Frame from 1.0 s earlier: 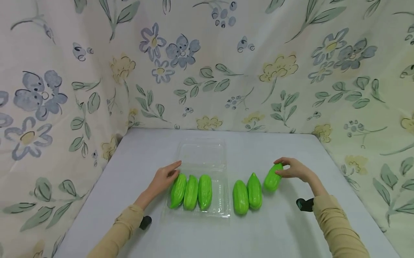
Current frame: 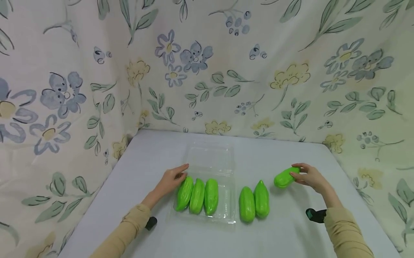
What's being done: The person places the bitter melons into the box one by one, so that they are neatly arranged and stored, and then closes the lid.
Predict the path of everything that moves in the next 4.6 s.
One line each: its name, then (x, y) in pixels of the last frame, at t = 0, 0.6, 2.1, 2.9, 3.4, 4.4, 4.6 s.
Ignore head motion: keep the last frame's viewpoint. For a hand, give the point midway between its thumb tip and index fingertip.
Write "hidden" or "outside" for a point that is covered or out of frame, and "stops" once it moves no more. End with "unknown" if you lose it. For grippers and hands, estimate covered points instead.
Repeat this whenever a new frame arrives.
green bitter melon: (286, 177) (286, 174) (267, 168) (256, 168) (247, 172) (231, 187) (229, 190)
right hand: (292, 171) (292, 168) (274, 160) (263, 161) (252, 164) (232, 177) (229, 181)

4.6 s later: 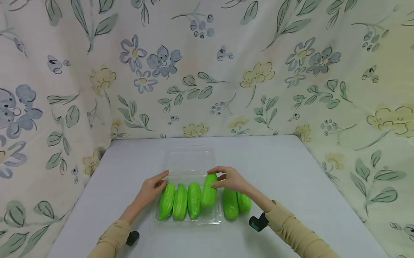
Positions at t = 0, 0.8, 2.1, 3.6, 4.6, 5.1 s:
green bitter melon: (209, 191) (209, 199) stops
right hand: (208, 181) (206, 190) (202, 188) (210, 179) (234, 168) (244, 162)

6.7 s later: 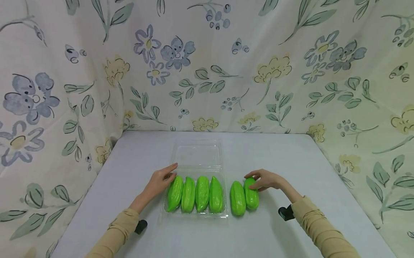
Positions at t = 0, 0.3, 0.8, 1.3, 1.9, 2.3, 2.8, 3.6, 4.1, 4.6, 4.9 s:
green bitter melon: (252, 193) (252, 194) (251, 194) (252, 193) (252, 183) (255, 176) (256, 170) (242, 165) (234, 165) (224, 167) (215, 170)
right hand: (247, 186) (247, 186) (248, 186) (248, 185) (251, 174) (256, 167) (258, 162) (246, 157) (238, 157) (228, 157) (218, 160)

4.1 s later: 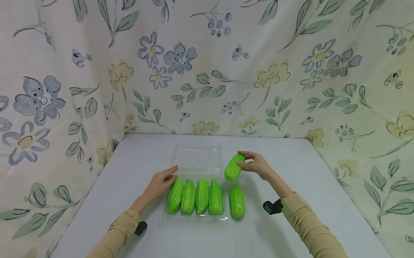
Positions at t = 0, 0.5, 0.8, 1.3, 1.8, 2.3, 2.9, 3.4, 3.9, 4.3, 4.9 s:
green bitter melon: (234, 167) (224, 169) (216, 172) (206, 176) (198, 181) (190, 185) (185, 189) stops
right hand: (238, 159) (228, 160) (218, 163) (208, 166) (199, 171) (191, 174) (184, 178) (182, 180) (182, 180) (183, 179) (186, 177)

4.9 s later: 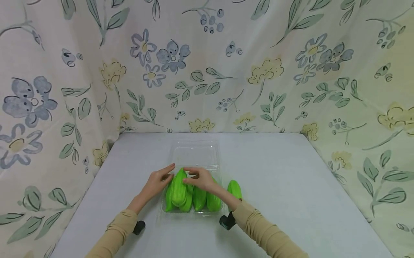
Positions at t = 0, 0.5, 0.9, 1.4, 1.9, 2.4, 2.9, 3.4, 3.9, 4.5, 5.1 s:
green bitter melon: (235, 193) (235, 193) (235, 193) (235, 193) (235, 193) (235, 193) (235, 196) (235, 196) (236, 188) (242, 171) (246, 162)
right hand: (182, 175) (200, 166) (219, 157) (232, 158) (231, 173) (230, 186) (230, 188) (230, 188) (234, 180) (243, 163) (250, 155)

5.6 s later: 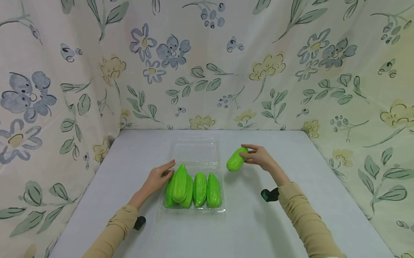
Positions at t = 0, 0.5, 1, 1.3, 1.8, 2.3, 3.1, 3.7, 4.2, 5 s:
green bitter melon: (213, 191) (213, 191) (213, 191) (213, 191) (213, 191) (213, 191) (213, 191) (213, 191) (223, 184) (224, 183)
green bitter melon: (180, 183) (180, 183) (180, 183) (180, 183) (180, 183) (180, 183) (180, 183) (180, 183) (188, 174) (188, 175)
green bitter melon: (237, 159) (223, 166) (214, 178) (209, 185) (207, 186) (207, 186) (208, 184) (208, 184) (214, 176) (214, 176)
clear plastic clamshell box: (194, 176) (194, 176) (194, 176) (194, 176) (194, 176) (194, 176) (195, 175) (198, 166) (201, 175) (201, 177)
left hand: (173, 168) (173, 168) (173, 168) (173, 168) (173, 168) (169, 159) (167, 156) (170, 152) (170, 161) (168, 175)
right hand: (241, 151) (224, 157) (212, 168) (206, 174) (205, 175) (207, 171) unknown

